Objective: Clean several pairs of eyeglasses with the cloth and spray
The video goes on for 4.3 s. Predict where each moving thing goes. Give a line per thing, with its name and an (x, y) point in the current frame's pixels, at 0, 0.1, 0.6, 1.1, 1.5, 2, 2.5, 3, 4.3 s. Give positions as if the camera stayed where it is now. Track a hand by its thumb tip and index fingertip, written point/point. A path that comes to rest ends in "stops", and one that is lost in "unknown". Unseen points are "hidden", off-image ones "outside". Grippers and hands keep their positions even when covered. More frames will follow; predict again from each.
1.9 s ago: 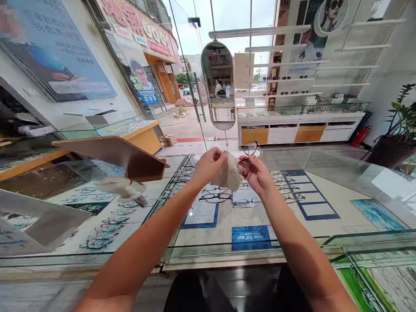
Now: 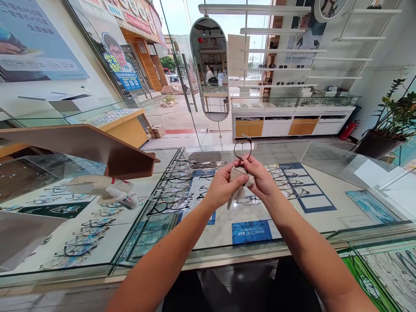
left hand: (249, 177)/(246, 172) (249, 176)/(247, 174) (248, 174)/(251, 165) (247, 172)/(245, 167) (238, 165)/(242, 172) (248, 176)/(249, 173) (242, 168)/(240, 168) (239, 166)/(245, 171) (246, 175)/(249, 171)

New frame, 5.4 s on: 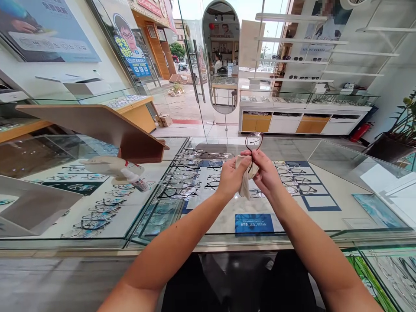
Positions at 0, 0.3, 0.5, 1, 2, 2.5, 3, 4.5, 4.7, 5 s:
round dark-rimmed eyeglasses: (252, 153) (256, 151) (261, 148) (246, 156) (247, 157) (246, 161) (246, 159) (244, 163) stops
beige cleaning cloth: (245, 174) (248, 174) (243, 172) (238, 171) (236, 168) (236, 165) (237, 165) (234, 166) stops
left hand: (251, 156)/(252, 160) (248, 153)/(255, 159) (241, 148)/(246, 156) (240, 145)/(246, 153) (235, 142)/(243, 151) (236, 144)/(243, 151) (244, 156)/(246, 151) (242, 151)/(240, 157) (248, 162)/(244, 156) (248, 156)/(241, 156)
right hand: (253, 151)/(249, 155) (257, 148)/(255, 153) (264, 144)/(261, 149) (247, 156)/(246, 160) (248, 155)/(247, 159) (245, 159)/(244, 163) (247, 158)/(246, 163) (244, 161)/(244, 167) (246, 159)/(245, 165) (244, 162)/(241, 166)

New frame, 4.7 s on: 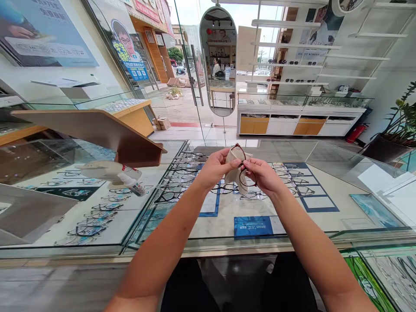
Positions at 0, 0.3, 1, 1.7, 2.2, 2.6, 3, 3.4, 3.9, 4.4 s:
round dark-rimmed eyeglasses: (242, 165) (241, 165) (242, 163) (241, 162) (242, 162) (243, 163) (241, 166) (235, 169) (247, 158) (246, 160)
left hand: (245, 165)/(241, 158) (245, 159)/(238, 158) (236, 149)/(239, 154) (238, 150)/(237, 154) (244, 160)/(240, 153) (246, 159)/(239, 154) (245, 156)/(235, 157) (233, 145)/(231, 159) (229, 145)/(234, 150) (231, 154)/(235, 153)
right hand: (243, 162)/(242, 168) (241, 165)/(238, 169) (242, 160)/(239, 167) (242, 160)/(241, 166) (243, 159)/(242, 166) (243, 160)/(241, 166) (239, 164)/(237, 170) (234, 167)/(232, 172) (249, 155)/(247, 160) (248, 156)/(247, 163)

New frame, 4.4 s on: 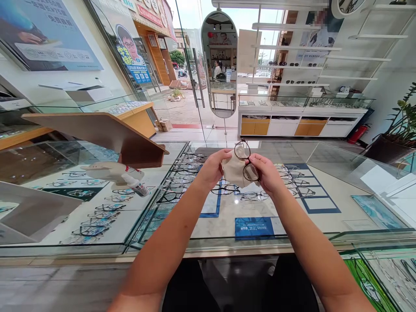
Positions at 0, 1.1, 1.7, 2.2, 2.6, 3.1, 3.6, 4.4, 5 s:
round dark-rimmed eyeglasses: (247, 161) (246, 162) (246, 162) (254, 155) (262, 150) (258, 146) (254, 156) (249, 159) (250, 159)
beige cleaning cloth: (236, 171) (240, 175) (237, 174) (243, 171) (237, 153) (236, 162) (234, 181) (233, 176) (233, 175)
left hand: (231, 155)/(236, 154) (239, 152)/(237, 155) (234, 147)/(229, 153) (241, 164)/(239, 165) (229, 149)/(234, 140) (235, 151)/(228, 139) (238, 163)/(237, 146) (239, 158)/(235, 153) (239, 158)/(237, 155)
right hand: (248, 157)/(248, 164) (247, 158)/(246, 166) (248, 157)/(247, 166) (258, 151)/(254, 157) (263, 148)/(261, 154) (252, 155)/(252, 161) (258, 154)/(256, 159) (253, 158)/(249, 161) (255, 158)/(251, 161)

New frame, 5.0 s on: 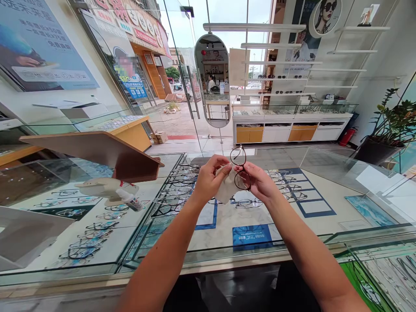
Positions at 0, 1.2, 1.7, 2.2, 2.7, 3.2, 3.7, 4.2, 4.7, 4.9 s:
round dark-rimmed eyeglasses: (240, 167) (240, 168) (240, 168) (239, 169) (239, 169) (242, 164) (246, 162) (251, 162) (249, 162) (245, 163)
beige cleaning cloth: (226, 184) (230, 185) (230, 186) (230, 186) (231, 187) (230, 185) (235, 181) (239, 177) (238, 180) (236, 185)
left hand: (231, 166)/(229, 165) (231, 165)/(231, 167) (229, 166)/(229, 170) (228, 165)/(227, 169) (231, 164)/(230, 167) (227, 162)/(225, 169) (233, 168)/(232, 174) (244, 175)/(245, 182) (245, 173)/(236, 167) (246, 178)/(245, 179)

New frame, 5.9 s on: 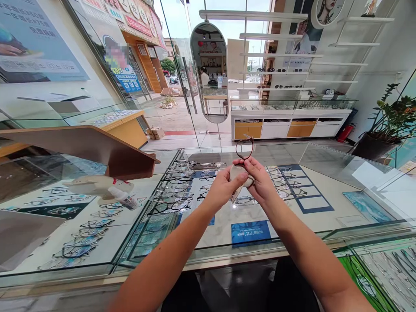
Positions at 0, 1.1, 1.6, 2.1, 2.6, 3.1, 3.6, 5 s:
round dark-rimmed eyeglasses: (244, 160) (244, 161) (243, 161) (249, 156) (236, 171) (238, 171) (231, 179) (250, 151)
beige cleaning cloth: (239, 180) (239, 179) (237, 180) (239, 176) (226, 169) (228, 168) (228, 171) (214, 157)
left hand: (251, 173)/(246, 174) (248, 173)/(245, 169) (245, 170)/(243, 166) (233, 162)/(243, 169) (219, 152)/(231, 157) (235, 166)/(235, 165) (227, 158)/(225, 172) (226, 152)/(222, 162)
right hand: (244, 161)/(244, 163) (242, 161)/(242, 165) (242, 161)/(243, 166) (252, 154)/(250, 158) (235, 170)/(238, 174) (236, 170)/(237, 173) (231, 177)/(228, 181) (253, 149)/(252, 156)

